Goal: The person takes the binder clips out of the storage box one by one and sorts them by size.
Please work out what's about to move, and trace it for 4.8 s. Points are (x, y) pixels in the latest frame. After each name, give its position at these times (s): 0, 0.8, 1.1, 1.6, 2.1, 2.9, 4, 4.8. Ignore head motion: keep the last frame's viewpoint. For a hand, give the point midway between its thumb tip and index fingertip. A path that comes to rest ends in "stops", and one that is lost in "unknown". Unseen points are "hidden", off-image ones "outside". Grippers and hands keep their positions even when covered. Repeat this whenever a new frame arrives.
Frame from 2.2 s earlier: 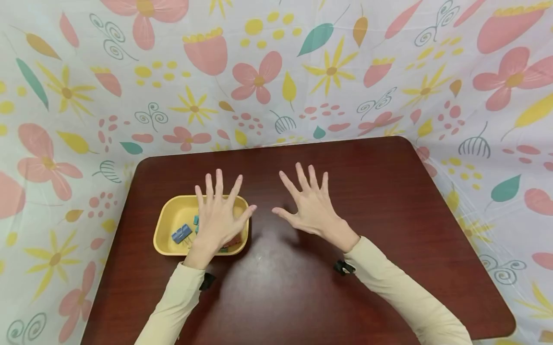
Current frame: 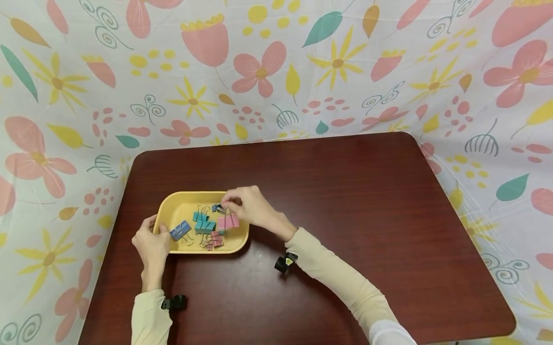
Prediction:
large pink binder clip: (228, 222) (265, 192) (271, 194) stops
right hand: (232, 205) (272, 175) (277, 178) (273, 170) (229, 169) (202, 219) (210, 230) (210, 211)

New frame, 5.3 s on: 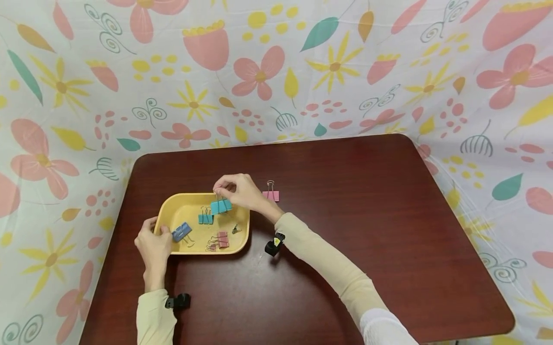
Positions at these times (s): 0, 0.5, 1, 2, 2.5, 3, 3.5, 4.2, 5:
large teal binder clip: (221, 206) (235, 196) (250, 186) (292, 186) (299, 195) stops
right hand: (224, 191) (240, 180) (258, 171) (300, 172) (307, 182) (307, 178) (283, 166) (231, 179) (191, 215)

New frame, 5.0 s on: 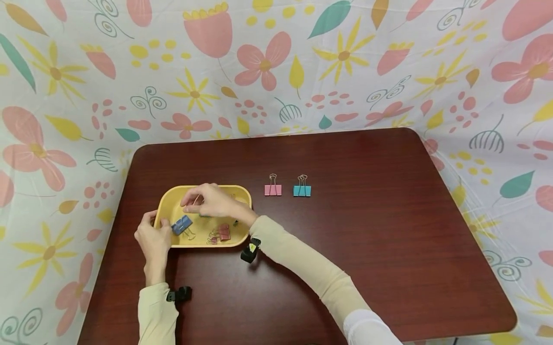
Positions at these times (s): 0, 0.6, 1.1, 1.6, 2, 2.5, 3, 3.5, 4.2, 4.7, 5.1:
large blue binder clip: (181, 225) (181, 227) (184, 230) (189, 223) (202, 205) (223, 185) (246, 174) (279, 166) (320, 171) (332, 187) (334, 195)
right hand: (192, 209) (191, 235) (196, 229) (203, 218) (209, 195) (231, 173) (254, 158) (287, 151) (331, 155) (344, 172) (346, 179)

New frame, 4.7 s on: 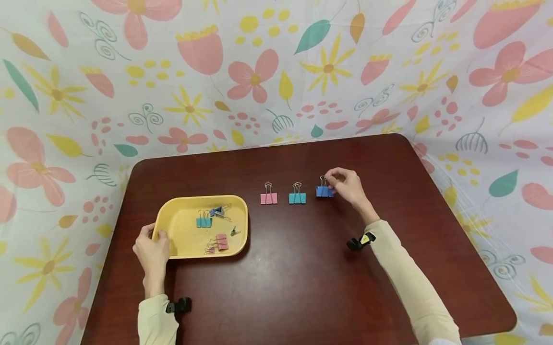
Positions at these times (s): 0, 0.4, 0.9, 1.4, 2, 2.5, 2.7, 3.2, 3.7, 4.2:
right hand: (335, 177) (338, 184) (330, 161) (295, 161) (247, 186) (224, 215) (221, 225) (221, 241) (225, 248) (221, 237)

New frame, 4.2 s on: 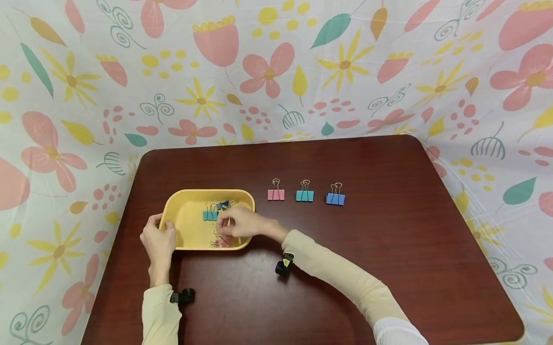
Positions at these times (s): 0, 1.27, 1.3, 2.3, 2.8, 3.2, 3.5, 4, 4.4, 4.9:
medium pink binder clip: (226, 237) (270, 216) (271, 216) (275, 223) stops
right hand: (229, 232) (278, 205) (279, 206) (281, 200) (254, 192) (236, 203) (234, 214) (242, 219) (238, 214) (244, 197)

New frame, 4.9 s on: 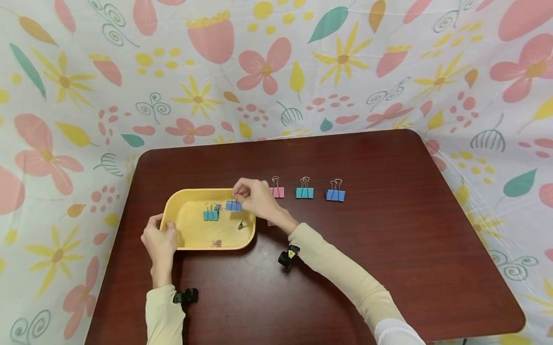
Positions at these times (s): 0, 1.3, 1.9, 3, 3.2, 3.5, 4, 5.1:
medium blue binder clip: (233, 206) (284, 205) (302, 217) stops
right hand: (243, 196) (293, 191) (311, 203) (308, 195) (297, 192) (277, 188) (238, 191) (219, 210)

